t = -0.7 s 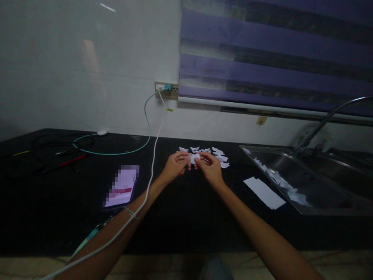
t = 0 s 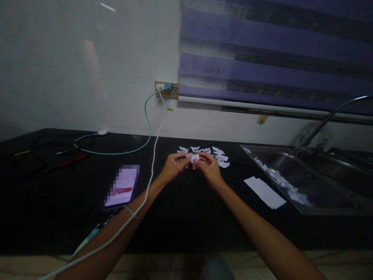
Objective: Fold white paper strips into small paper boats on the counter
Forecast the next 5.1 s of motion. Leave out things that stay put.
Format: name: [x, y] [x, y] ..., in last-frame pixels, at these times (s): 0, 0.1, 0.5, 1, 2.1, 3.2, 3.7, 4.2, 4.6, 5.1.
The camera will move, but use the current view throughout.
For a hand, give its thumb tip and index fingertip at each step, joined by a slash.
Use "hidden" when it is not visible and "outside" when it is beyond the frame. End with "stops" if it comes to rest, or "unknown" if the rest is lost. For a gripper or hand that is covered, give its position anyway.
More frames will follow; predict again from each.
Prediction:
small folded white paper boat: [194, 159] [194, 159] [192, 159] [194, 160] [196, 161] [191, 165] [192, 162] [192, 165] [190, 166] [189, 165]
left hand: [192, 157]/[193, 157] [192, 156]/[192, 160] [189, 152]/[191, 162] [191, 163]/[188, 170] [196, 163]/[191, 173] [192, 163]/[189, 171] [190, 165]/[190, 170] [193, 163]/[191, 173] [190, 157]/[194, 169] [194, 163]/[193, 173]
right hand: [193, 160]/[196, 156] [193, 161]/[196, 156] [193, 161]/[197, 157] [194, 160]/[198, 155] [193, 161]/[200, 157] [191, 164]/[191, 164] [192, 165]/[192, 165] [196, 163]/[193, 162] stops

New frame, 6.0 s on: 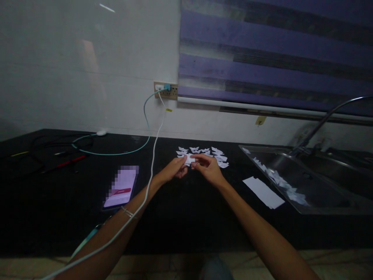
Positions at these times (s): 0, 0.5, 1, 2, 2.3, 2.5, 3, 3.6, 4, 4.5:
left hand: [189, 156]/[188, 172] [190, 159]/[187, 171] [192, 163]/[189, 158] [190, 160]/[190, 158] [190, 159]/[190, 158] [190, 158]/[191, 159] [192, 160]/[190, 156] [186, 160]/[191, 160] [190, 163]/[192, 162] [189, 160]/[191, 159]

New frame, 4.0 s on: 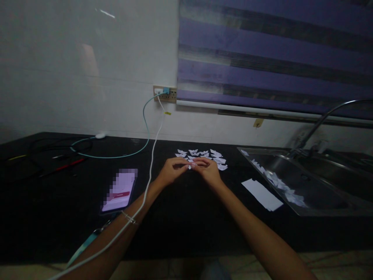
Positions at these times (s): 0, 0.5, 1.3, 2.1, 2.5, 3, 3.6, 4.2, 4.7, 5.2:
small folded white paper boat: [190, 166] [191, 164] [191, 163] [195, 164] [231, 151] hidden hidden hidden hidden hidden
white paper strip: [262, 195] [262, 195] [262, 195] [262, 195] [262, 195] [262, 195] [265, 194] [262, 172] [205, 175] [213, 174]
left hand: [189, 166]/[191, 165] [188, 163]/[190, 162] [189, 161]/[190, 164] [193, 163]/[196, 167] [189, 160]/[193, 162] [193, 165]/[196, 171] [196, 173]/[198, 180] [195, 170]/[197, 177] [196, 170]/[194, 178] [198, 173]/[196, 180]
right hand: [191, 166]/[193, 161] [191, 166]/[194, 163] [188, 167]/[189, 164] [195, 164]/[196, 165] [231, 151]/[234, 152] [247, 154]/[245, 154] [256, 187]/[254, 188] [265, 167]/[263, 168] [206, 169]/[211, 168] [216, 164]/[220, 170]

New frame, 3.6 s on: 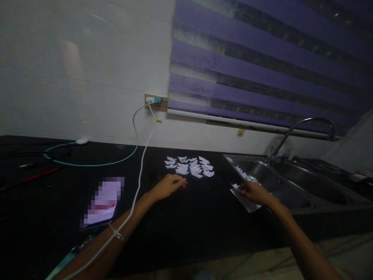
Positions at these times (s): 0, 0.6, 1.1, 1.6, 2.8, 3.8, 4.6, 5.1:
white paper strip: [245, 198] [241, 178] [193, 183] [200, 182] [172, 173] [182, 174] [180, 175] [181, 180]
left hand: [185, 180]/[187, 187] [184, 177]/[186, 184] [185, 177]/[183, 185] [187, 180]/[185, 187] [179, 172]/[177, 172] [168, 159]/[177, 170] [179, 172]/[180, 179] [179, 174]/[178, 182]
right hand: [239, 191]/[237, 193] [246, 173]/[244, 174] [195, 176]/[200, 175] [204, 171]/[207, 177] [192, 170]/[192, 167] [182, 169]/[181, 167] [180, 173]/[181, 177] [180, 175]/[180, 179]

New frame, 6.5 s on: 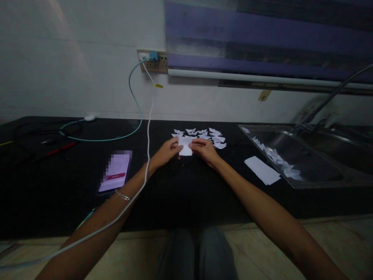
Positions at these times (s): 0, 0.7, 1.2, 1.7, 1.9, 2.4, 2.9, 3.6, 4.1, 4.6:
right hand: [189, 146]/[190, 143] [192, 143]/[190, 141] [192, 143]/[190, 140] [191, 145]/[187, 145] [191, 146]/[186, 145] [187, 148]/[188, 151] [189, 146]/[190, 148] [184, 153]/[183, 142] [188, 148]/[186, 150] [188, 145]/[188, 147]

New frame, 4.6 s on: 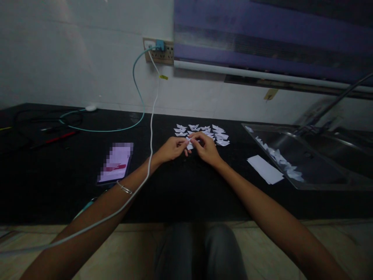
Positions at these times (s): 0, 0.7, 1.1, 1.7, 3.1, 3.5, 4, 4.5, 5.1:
white paper strip: [190, 144] [191, 140] [192, 138] [190, 142] [188, 142] [188, 145] [192, 149] [185, 138] [185, 135]
left hand: [192, 143]/[190, 151] [189, 135]/[188, 150] [190, 137]/[189, 148] [192, 142]/[187, 150] [188, 138]/[188, 142] [189, 142]/[186, 145] [193, 146]/[184, 157] [189, 141]/[185, 151] [189, 137]/[183, 150]
right hand: [192, 140]/[191, 141] [192, 140]/[192, 139] [193, 143]/[190, 143] [192, 139]/[191, 139] [189, 142]/[190, 140] [191, 142]/[192, 142] [191, 140]/[195, 135] [190, 144]/[185, 137] [187, 147]/[182, 136]

